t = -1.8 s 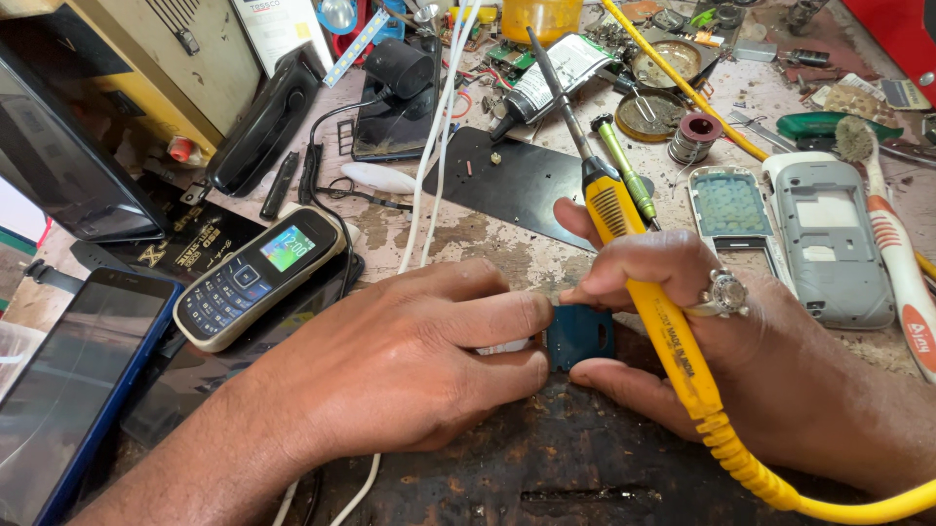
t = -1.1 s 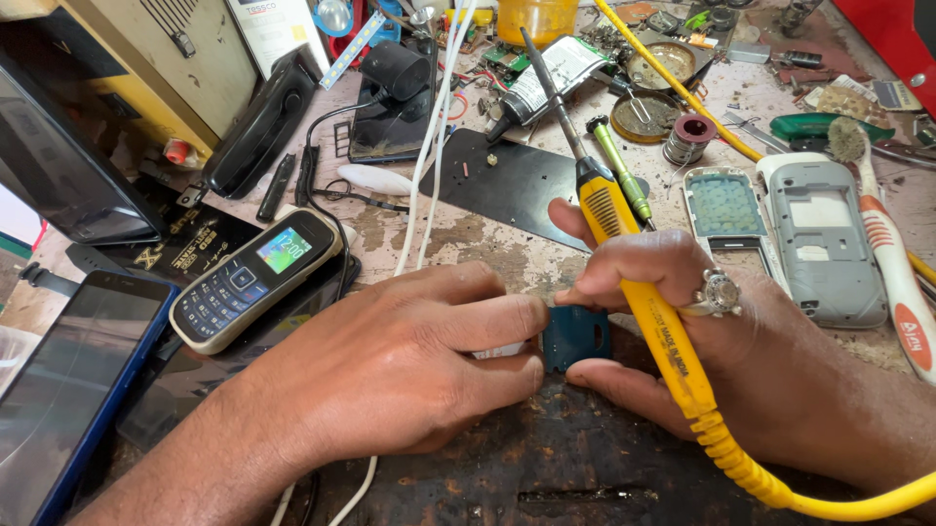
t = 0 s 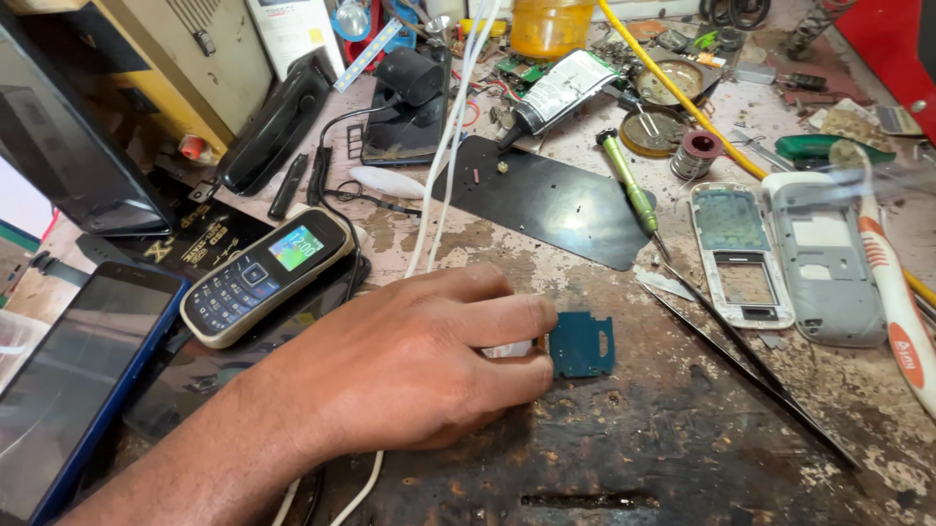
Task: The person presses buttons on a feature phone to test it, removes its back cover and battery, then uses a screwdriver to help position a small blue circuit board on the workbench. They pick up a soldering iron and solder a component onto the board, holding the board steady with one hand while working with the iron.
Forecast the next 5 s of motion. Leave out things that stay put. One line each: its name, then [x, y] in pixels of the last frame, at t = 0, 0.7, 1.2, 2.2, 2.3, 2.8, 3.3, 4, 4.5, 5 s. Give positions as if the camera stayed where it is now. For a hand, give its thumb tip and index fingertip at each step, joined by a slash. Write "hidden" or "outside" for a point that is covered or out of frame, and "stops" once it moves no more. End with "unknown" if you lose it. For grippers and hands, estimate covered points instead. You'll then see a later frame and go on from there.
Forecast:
yellow soldering iron: hidden [918, 366] [899, 375] [892, 382] [891, 381] [885, 387] [881, 389] [879, 385] [871, 379] [887, 392]
right hand: [898, 295]/[822, 295] [890, 354]/[834, 372] [882, 365]/[831, 389] [871, 365]/[829, 404] [868, 365]/[829, 405] [861, 368]/[824, 411] stops

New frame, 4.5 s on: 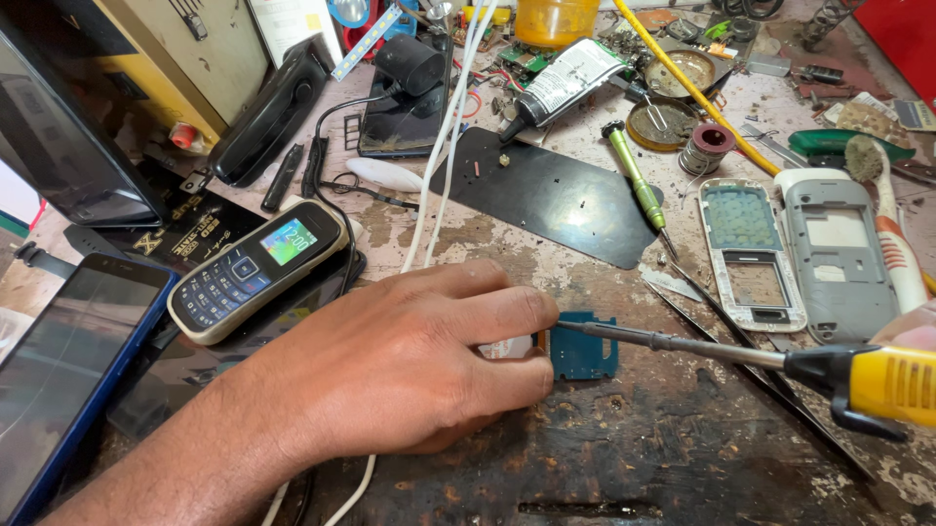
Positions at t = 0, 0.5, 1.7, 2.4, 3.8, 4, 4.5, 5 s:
yellow soldering iron: [876, 381] [892, 395] [872, 362] [882, 326] [898, 329] [886, 329] [887, 327] [932, 267]
left hand: [495, 406]/[504, 381] [499, 405]/[508, 380] [508, 399]/[509, 378] [522, 388]/[520, 368] [524, 383]/[525, 368] [524, 385]/[525, 366] [522, 387]/[520, 368] [538, 385]/[528, 361]
right hand: [862, 370]/[826, 419] [866, 370]/[830, 419] [888, 346]/[847, 391] [921, 316]/[871, 358] outside/[899, 347] [923, 297]/[881, 348] [929, 297]/[872, 332] [911, 292]/[873, 323]

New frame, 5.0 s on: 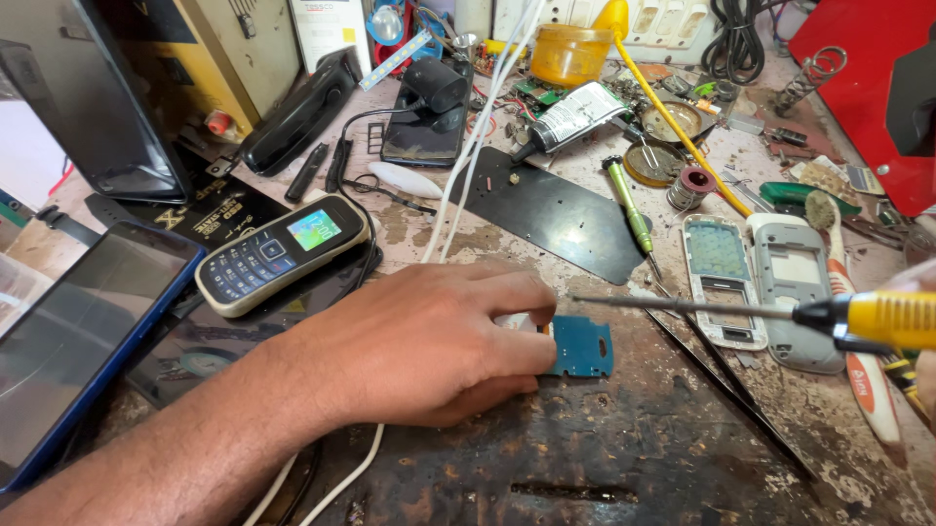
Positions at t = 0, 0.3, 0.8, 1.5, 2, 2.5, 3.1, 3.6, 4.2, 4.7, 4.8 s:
yellow soldering iron: [876, 317] [873, 294] [867, 312] [802, 479] [721, 438] [704, 458] [697, 449] [690, 449] stops
small blue circuit board with white display: [563, 345] [563, 348] [553, 326] [551, 291] stops
left hand: [526, 389]/[519, 365] [526, 393]/[541, 357] [535, 363]/[518, 299] [520, 284]/[526, 265] [525, 283]/[524, 269] stops
right hand: [858, 338]/[824, 365] [854, 332]/[829, 351] [838, 344]/[827, 348] [829, 503]/[872, 515] [755, 469]/[794, 482] [728, 478]/[768, 486] [716, 475]/[761, 464] [709, 476]/[751, 464] [698, 478]/[744, 471] [690, 485]/[737, 472] [707, 471]/[750, 469]

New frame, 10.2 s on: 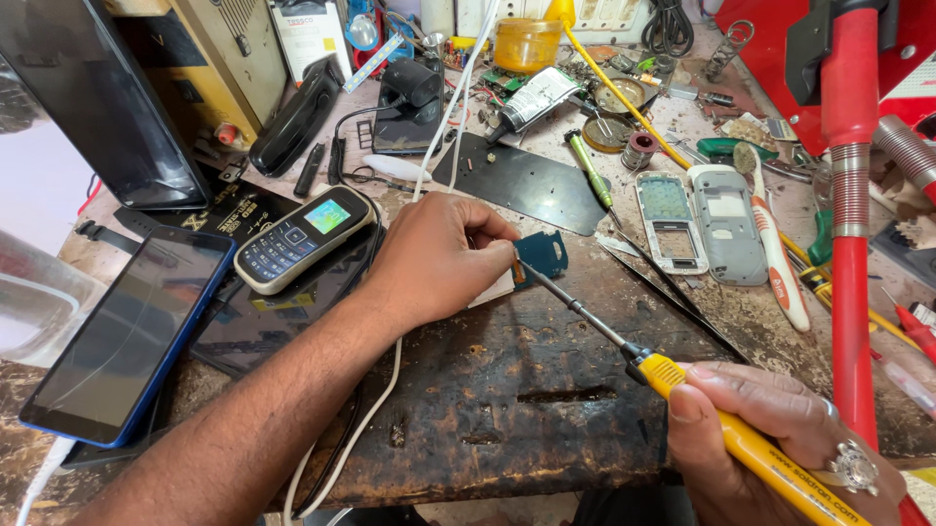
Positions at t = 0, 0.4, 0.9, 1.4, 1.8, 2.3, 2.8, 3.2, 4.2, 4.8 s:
yellow soldering iron: [663, 374] [663, 378] [664, 385] [664, 388] [663, 392] [662, 396] [662, 398] [683, 398] [675, 409] [665, 416]
left hand: [508, 252]/[506, 240] [509, 253]/[505, 241] [509, 254]/[506, 242] [505, 253]/[504, 241] [506, 252]/[504, 242] [503, 252]/[504, 241] [505, 256]/[503, 243] [505, 272]/[507, 243] [512, 278]/[528, 242] [514, 278]/[531, 240]
right hand: [682, 389]/[709, 379] [684, 393]/[712, 382] [678, 392]/[711, 384] [679, 394]/[712, 391] [678, 398]/[714, 393] [674, 404]/[709, 400] [676, 398]/[712, 400] [689, 405]/[740, 399] [685, 417]/[736, 415] [670, 422]/[715, 425]

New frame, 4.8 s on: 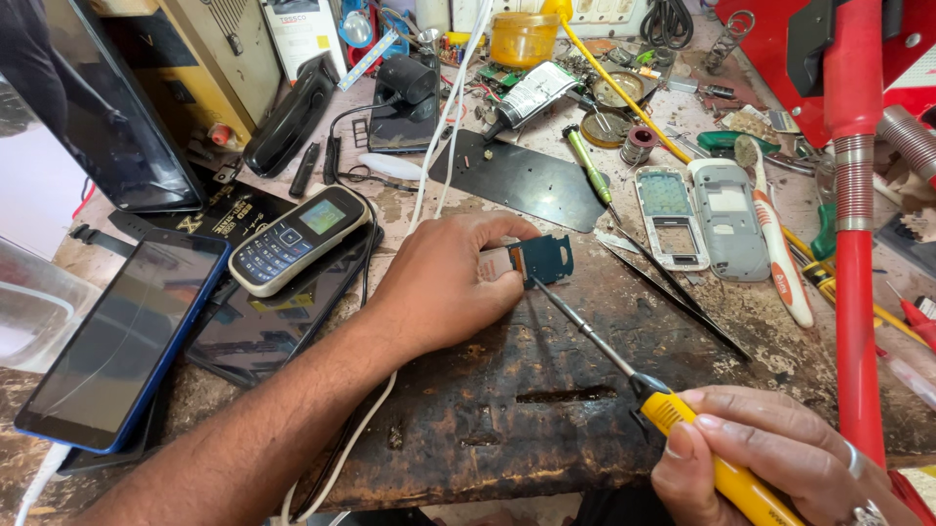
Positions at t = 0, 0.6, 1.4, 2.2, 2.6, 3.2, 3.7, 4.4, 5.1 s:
right hand: [671, 420]/[717, 423] [674, 415]/[716, 420] [668, 418]/[711, 415] [657, 419]/[698, 427] [662, 417]/[702, 418] [661, 414]/[707, 418] [657, 418]/[702, 424] [654, 418]/[696, 422] [654, 419]/[695, 427]

